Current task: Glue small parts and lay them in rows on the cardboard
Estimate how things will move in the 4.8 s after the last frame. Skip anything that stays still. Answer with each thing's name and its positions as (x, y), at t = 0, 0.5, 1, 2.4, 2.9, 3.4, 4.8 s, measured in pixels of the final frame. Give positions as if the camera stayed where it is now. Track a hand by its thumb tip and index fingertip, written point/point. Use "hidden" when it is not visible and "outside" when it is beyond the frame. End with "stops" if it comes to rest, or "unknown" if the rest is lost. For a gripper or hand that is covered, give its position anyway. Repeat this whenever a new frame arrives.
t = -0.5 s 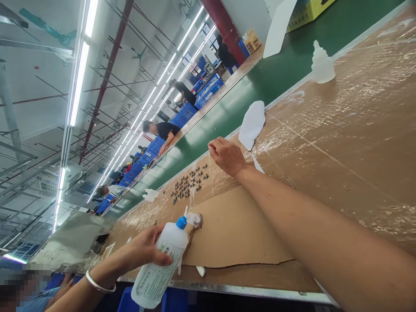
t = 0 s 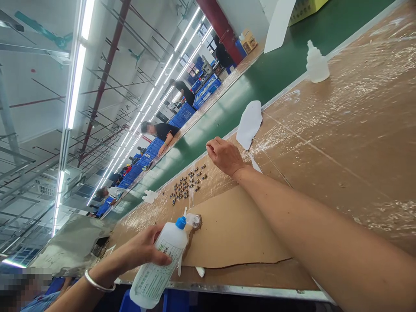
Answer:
large white glue bottle with blue cap: (159, 263) (158, 263) (158, 263) (223, 98) (268, 91) (272, 98) (272, 98)
left hand: (169, 262)/(175, 244) (168, 261)/(175, 242) (167, 262)/(174, 245) (211, 85)/(211, 86) (270, 77)/(255, 83) (227, 94)/(216, 94) (157, 227)/(158, 225)
right hand: (206, 149)/(210, 145) (206, 149)/(210, 145) (207, 149)/(210, 145) (207, 158)/(213, 157) unknown

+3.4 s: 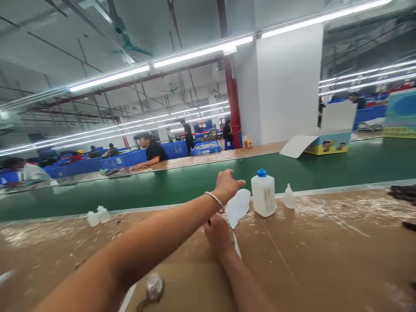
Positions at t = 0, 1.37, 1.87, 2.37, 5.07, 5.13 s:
left hand: (243, 184)/(233, 175) (77, 272)/(80, 269) (77, 278)/(83, 278) (90, 303)/(97, 302) (85, 265)/(88, 264) (86, 266)/(90, 263)

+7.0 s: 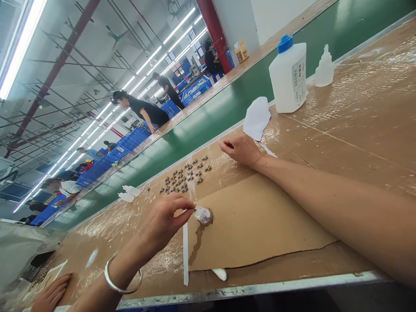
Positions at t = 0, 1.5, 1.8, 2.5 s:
small dark and gold part: (196, 209) (163, 240) (164, 238) (166, 236)
left hand: (194, 209)/(198, 212) (162, 240)/(162, 243) (163, 239)/(163, 243) (165, 238)/(164, 242)

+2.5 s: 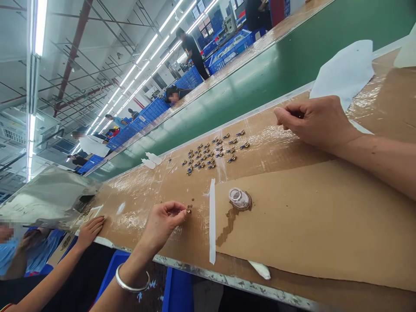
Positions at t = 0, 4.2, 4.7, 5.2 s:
small dark and gold part: (189, 209) (185, 163) hidden hidden
left hand: (189, 211)/(187, 214) (181, 156)/(181, 154) (160, 201)/(160, 200) (160, 207)/(162, 206)

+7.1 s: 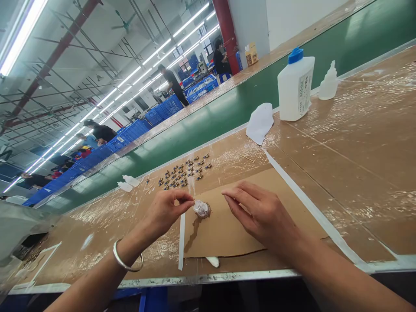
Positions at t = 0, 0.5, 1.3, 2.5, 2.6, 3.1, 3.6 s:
small dark and gold part: (195, 202) (194, 202) (139, 225) (116, 234) (117, 235) (131, 245) (137, 241)
left hand: (194, 202)/(194, 205) (192, 202)/(193, 205) (138, 228)/(139, 228) (113, 235)/(119, 234) (113, 235)/(119, 235) (128, 244)/(133, 245) (134, 241)/(139, 243)
right hand: (232, 198)/(224, 196) (231, 198)/(223, 195) (188, 241)/(180, 238) (160, 242)/(162, 241) (159, 240)/(161, 239) (141, 270)/(129, 267) (156, 268)/(151, 264)

